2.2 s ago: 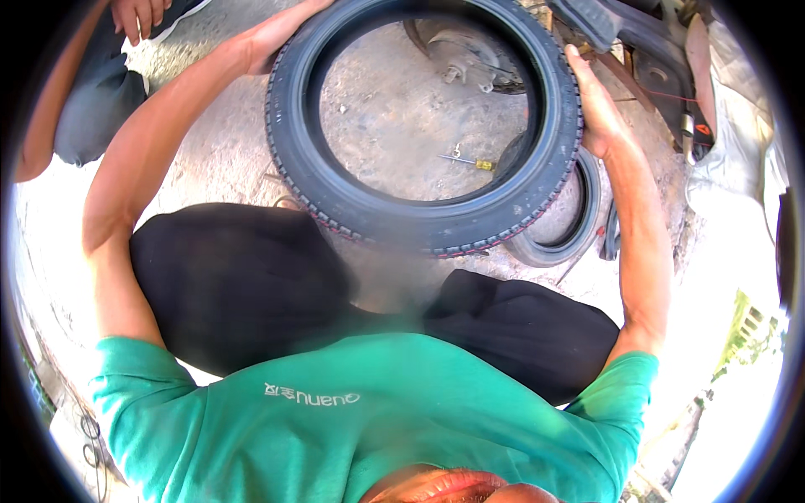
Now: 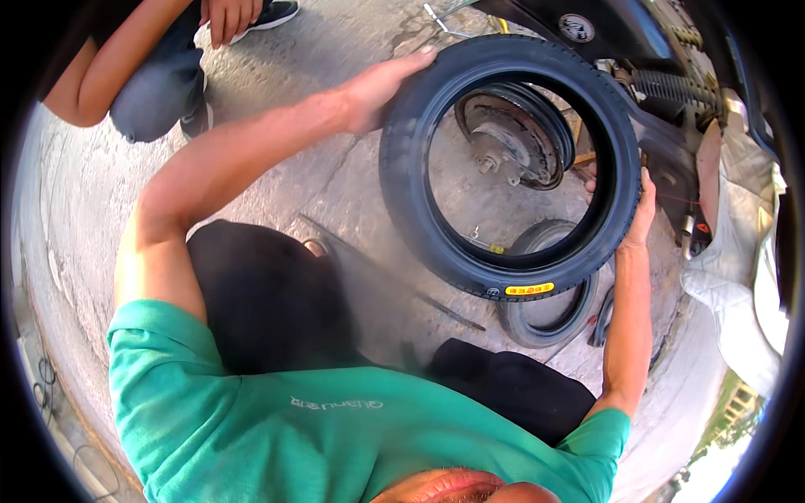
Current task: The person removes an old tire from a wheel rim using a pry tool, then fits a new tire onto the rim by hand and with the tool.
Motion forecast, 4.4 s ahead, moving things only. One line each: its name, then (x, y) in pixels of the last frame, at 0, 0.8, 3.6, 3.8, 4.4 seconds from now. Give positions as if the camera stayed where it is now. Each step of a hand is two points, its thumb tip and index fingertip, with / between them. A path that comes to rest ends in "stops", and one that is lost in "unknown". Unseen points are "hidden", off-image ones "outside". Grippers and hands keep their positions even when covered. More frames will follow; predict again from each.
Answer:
new black tire with orange label: (511, 167) (486, 180) (492, 128) stops
left hand: (433, 52)/(452, 79) (422, 126)/(411, 205) (434, 82)/(433, 52) (404, 22)/(408, 65) (388, 16)/(385, 59)
right hand: (645, 169)/(601, 156) (625, 159)/(582, 157) (601, 159)/(586, 145) (609, 138)/(583, 132) (611, 126)/(576, 122)

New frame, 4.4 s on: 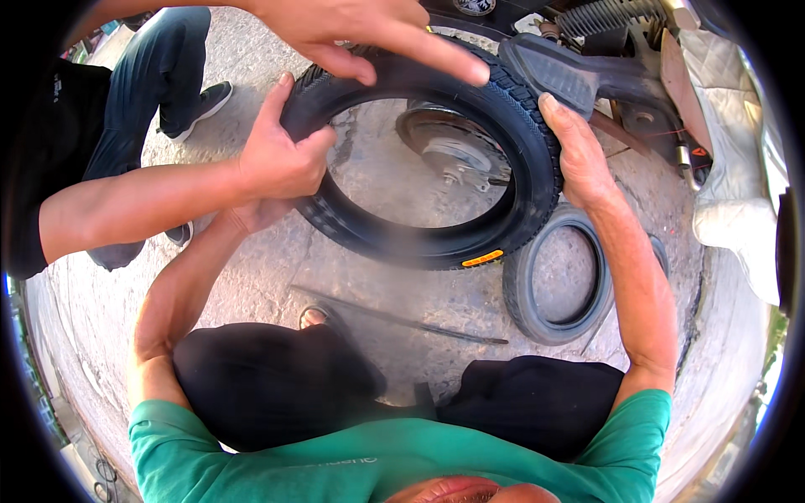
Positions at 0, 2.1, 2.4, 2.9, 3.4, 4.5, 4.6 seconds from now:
new black tire with orange label: (421, 153) (428, 234) (445, 254) (509, 301) (525, 297) (557, 301) (558, 298)
black wheel rim with metal hub: (455, 147) (455, 147) (455, 147) (484, 141) (489, 144) (481, 144) (480, 145)
left hand: (282, 83)/(291, 129) (358, 137)/(366, 143) (366, 134)/(373, 141) (452, 131)/(460, 81) (474, 139)/(470, 94) (430, 105)/(458, 89) (430, 104)/(460, 89)
right hand: (545, 94)/(511, 106) (542, 202)/(492, 225) (532, 228)/(486, 241) (559, 304)/(526, 305) (574, 294)/(540, 297) (619, 310)/(580, 307) (623, 305)/(584, 306)

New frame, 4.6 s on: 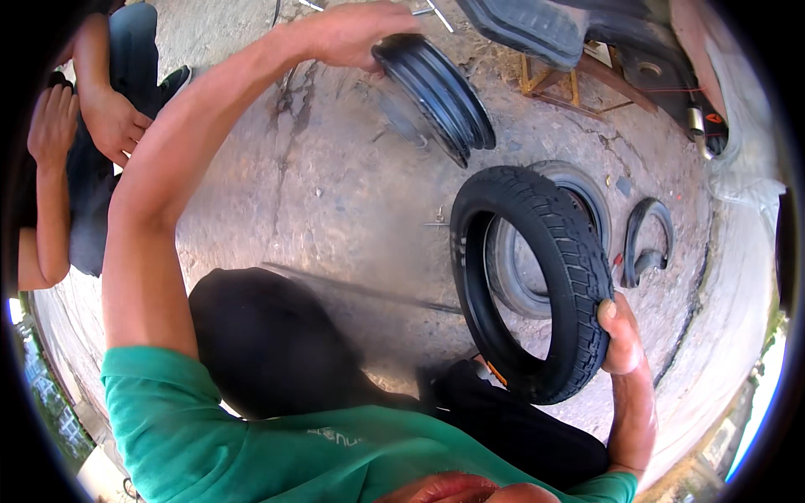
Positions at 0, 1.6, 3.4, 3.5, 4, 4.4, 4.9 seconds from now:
new black tire with orange label: (531, 284) (471, 282) (468, 262) (469, 263) (483, 273) (502, 277) (484, 259)
black wheel rim with metal hub: (431, 99) (403, 99) (433, 81) (435, 83) (437, 88) (446, 93) (458, 96)
left hand: (376, 57)/(411, 36) (386, 210)/(393, 162) (384, 40)/(358, 53) (391, 40)/(374, 62) (418, 38)/(411, 44) (428, 21)/(425, 33) (446, 46)/(427, 46)
right hand: (608, 306)/(566, 292) (611, 231)/(550, 240) (593, 239)/(539, 229) (596, 241)/(543, 235) (606, 260)/(556, 249) (607, 259)/(561, 246) (610, 237)/(563, 220)

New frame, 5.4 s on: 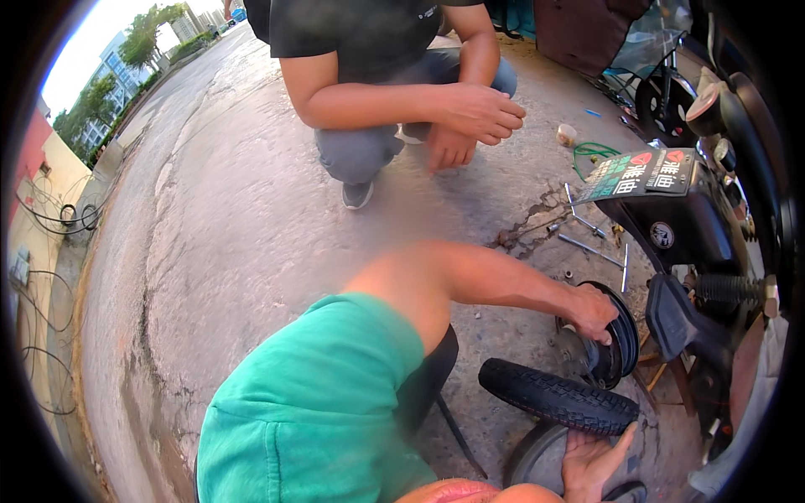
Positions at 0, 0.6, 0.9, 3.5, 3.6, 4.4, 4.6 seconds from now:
new black tire with orange label: (558, 396) (571, 361) (586, 373) (571, 319) stops
black wheel rim with metal hub: (599, 334) (596, 322) (609, 330) (584, 314) stops
left hand: (605, 344)/(599, 321) (597, 335)/(606, 326) (603, 309)/(609, 299) (582, 223)/(580, 243) (582, 225)/(581, 245) (588, 246)/(583, 265) (585, 249)/(580, 269)
right hand: (638, 422)/(603, 407) (645, 407)/(612, 390) (648, 395)/(608, 379) (616, 315)/(635, 323) (615, 314)/(634, 324) (613, 345)/(633, 343) (601, 355)/(636, 344)

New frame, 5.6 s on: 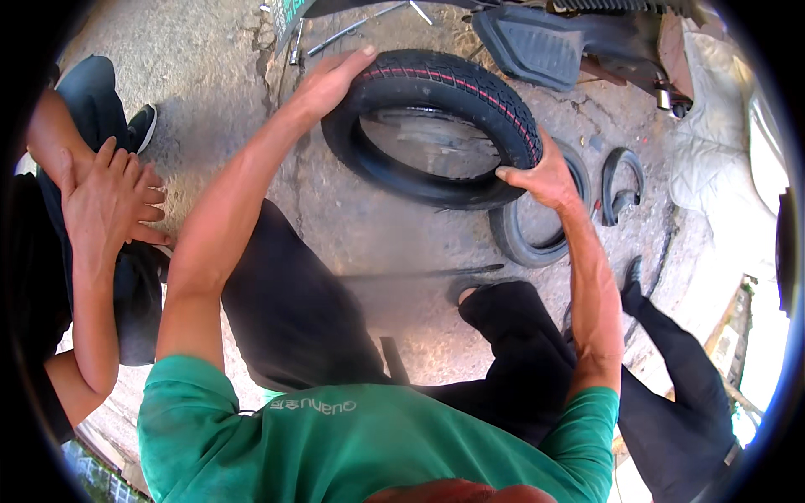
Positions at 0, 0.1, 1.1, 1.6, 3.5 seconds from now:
new black tire with orange label: (431, 130) (431, 130) (443, 123) (406, 113) (416, 96)
left hand: (363, 49)/(369, 64) (371, 49)/(371, 61) (349, 57)/(350, 82) (303, 36)/(328, 49) (325, 21)/(343, 31)
right hand: (501, 170)/(522, 125) (501, 172)/(519, 125) (506, 162)/(515, 91) (463, 138)/(484, 74) (475, 126)/(494, 80)

